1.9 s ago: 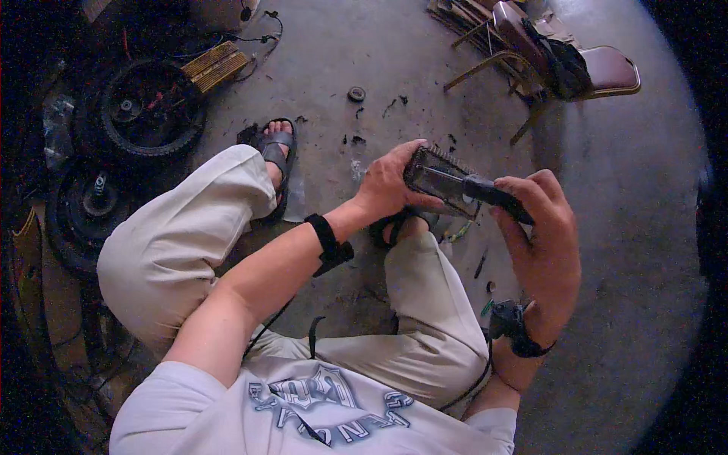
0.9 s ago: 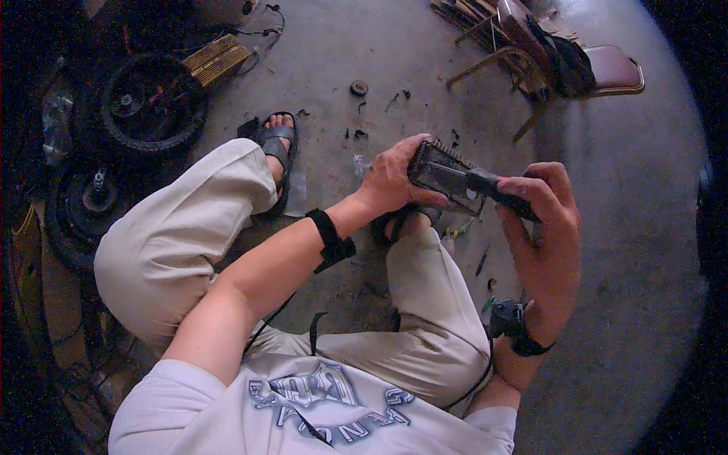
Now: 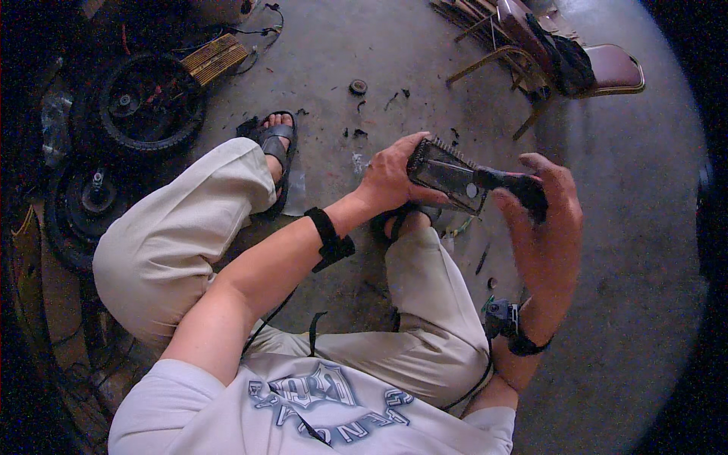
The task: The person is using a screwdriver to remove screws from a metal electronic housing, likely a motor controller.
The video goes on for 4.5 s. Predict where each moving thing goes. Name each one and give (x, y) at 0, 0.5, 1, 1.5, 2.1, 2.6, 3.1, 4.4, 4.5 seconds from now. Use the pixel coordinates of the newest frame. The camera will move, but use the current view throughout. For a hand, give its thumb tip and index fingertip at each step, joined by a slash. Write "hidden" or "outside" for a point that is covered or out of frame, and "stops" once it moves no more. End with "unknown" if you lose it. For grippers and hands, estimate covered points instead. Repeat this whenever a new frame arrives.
black and red screwdriver: (489, 179) (491, 180) (487, 183) (490, 183) (491, 181) (491, 181) (492, 183) (523, 194) (525, 196)
right hand: (506, 190)/(521, 172) (514, 191)/(528, 171) (502, 197)/(522, 170) (508, 197)/(523, 173) (508, 188)/(524, 166) (511, 197)/(519, 179) (512, 206)/(523, 182) (543, 207)/(553, 190) (544, 208)/(554, 190)

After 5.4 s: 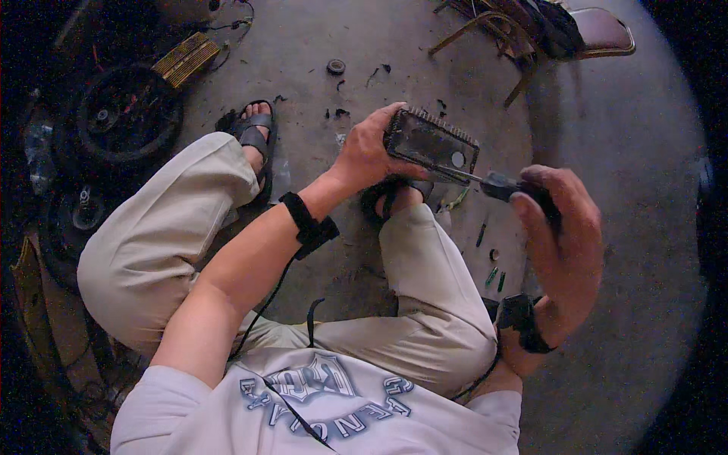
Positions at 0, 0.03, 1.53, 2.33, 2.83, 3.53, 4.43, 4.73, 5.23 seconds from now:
finned metal controller housing: (432, 146) (432, 146) (434, 151) (437, 154) (437, 156) stops
black and red screwdriver: (497, 185) (497, 185) (484, 192) (495, 200) (494, 208) (495, 208) (498, 203) (495, 208) (500, 203)
left hand: (418, 170)/(403, 101) (418, 170)/(403, 102) (421, 177)/(405, 112) (423, 177)/(409, 111) (422, 179)/(408, 113) (424, 183)/(409, 118) (425, 187)/(409, 123) unknown
right hand: (516, 202)/(527, 181) (520, 199)/(530, 182) (494, 190)/(526, 204) (521, 206)/(541, 214) (519, 208)/(539, 213) (517, 212)/(538, 211) (518, 215)/(536, 201) (519, 216)/(534, 205) (528, 209)/(540, 201)

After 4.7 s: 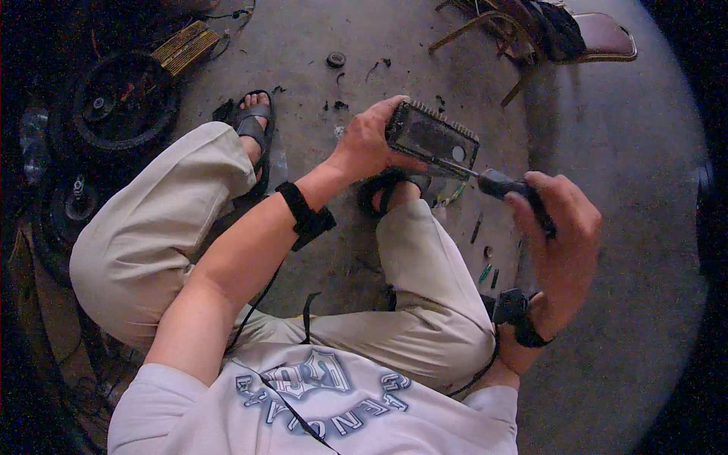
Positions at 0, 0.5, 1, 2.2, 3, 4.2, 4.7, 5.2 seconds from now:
right hand: (518, 192)/(534, 182) (527, 186)/(539, 178) (530, 176)/(541, 166) (513, 205)/(526, 183) (519, 192)/(538, 173) (512, 207)/(530, 172) (516, 208)/(535, 175) (520, 207)/(529, 178)

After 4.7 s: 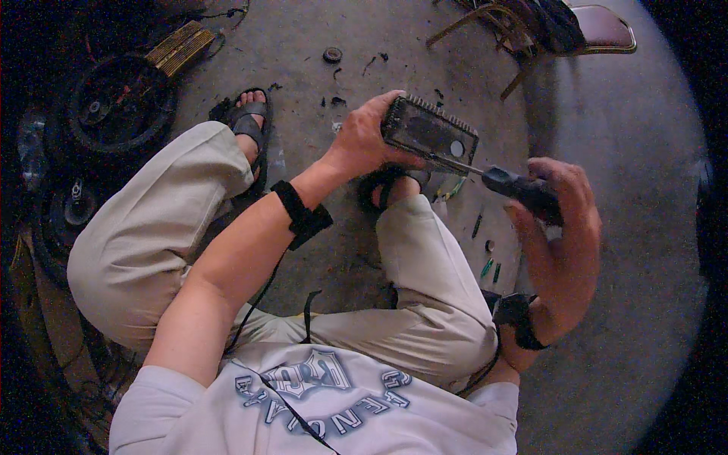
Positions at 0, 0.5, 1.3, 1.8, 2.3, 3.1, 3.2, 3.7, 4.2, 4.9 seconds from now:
black and red screwdriver: (498, 180) (498, 176) (501, 168) (509, 168) (533, 165) (550, 159) stops
right hand: (515, 203)/(535, 170) (520, 202)/(529, 172) (518, 189)/(537, 151) (532, 191)/(539, 161) (556, 186)/(566, 165) (570, 168)/(580, 155) (570, 167)/(579, 155) (568, 167)/(577, 155) (569, 173)/(579, 162) (579, 160)/(582, 160)

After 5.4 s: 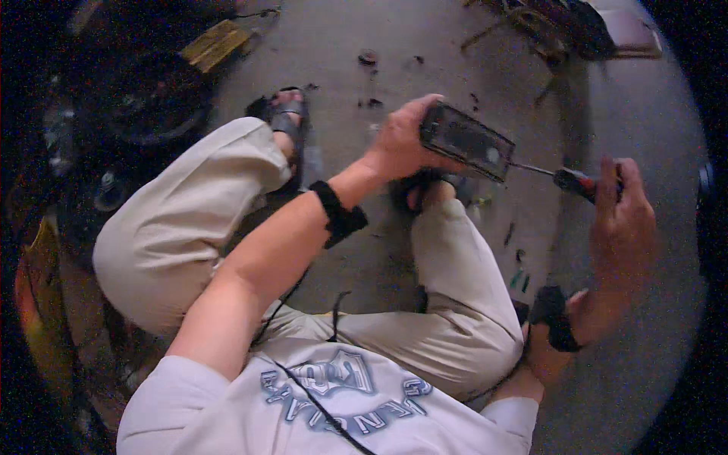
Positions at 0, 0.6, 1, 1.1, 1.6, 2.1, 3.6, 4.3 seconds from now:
finned metal controller housing: (466, 142) (466, 140) (467, 139) (467, 139) (465, 137) (464, 137) (448, 140) (449, 140)
black and red screwdriver: (566, 180) (563, 186) (557, 184) (557, 184) (555, 179) (555, 186) (549, 184) (542, 189)
left hand: (455, 165)/(440, 95) (454, 166)/(441, 96) (453, 166)/(441, 96) (453, 165)/(440, 95) (453, 160)/(439, 97) (452, 162)/(437, 95) (435, 164)/(421, 102) (437, 167)/(423, 101)
right hand: (603, 159)/(608, 174) (599, 167)/(608, 199) (590, 170)/(601, 198) (589, 172)/(600, 198) (583, 160)/(595, 188) (575, 175)/(592, 195) (555, 194)/(571, 188) (550, 209)/(566, 197)

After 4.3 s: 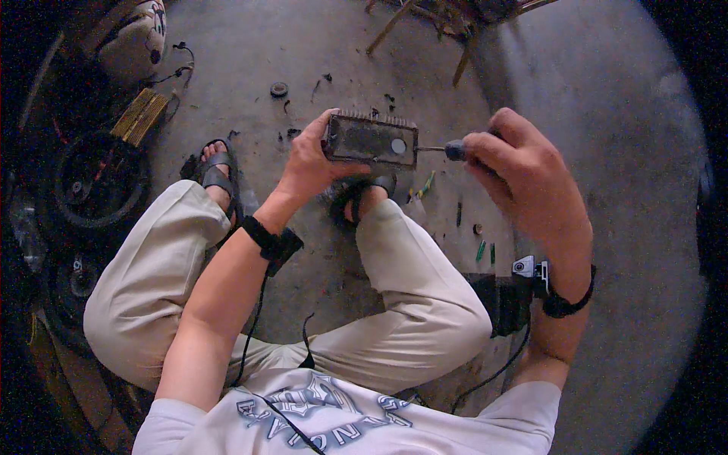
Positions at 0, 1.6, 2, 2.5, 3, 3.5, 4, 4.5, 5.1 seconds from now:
right hand: (473, 165)/(485, 148) (481, 146)/(491, 127) (476, 150)/(476, 120) (485, 146)/(489, 118) (478, 149)/(479, 116) (471, 149)/(467, 113) (468, 146)/(470, 108) (480, 142)/(478, 112) (471, 145)/(477, 115)

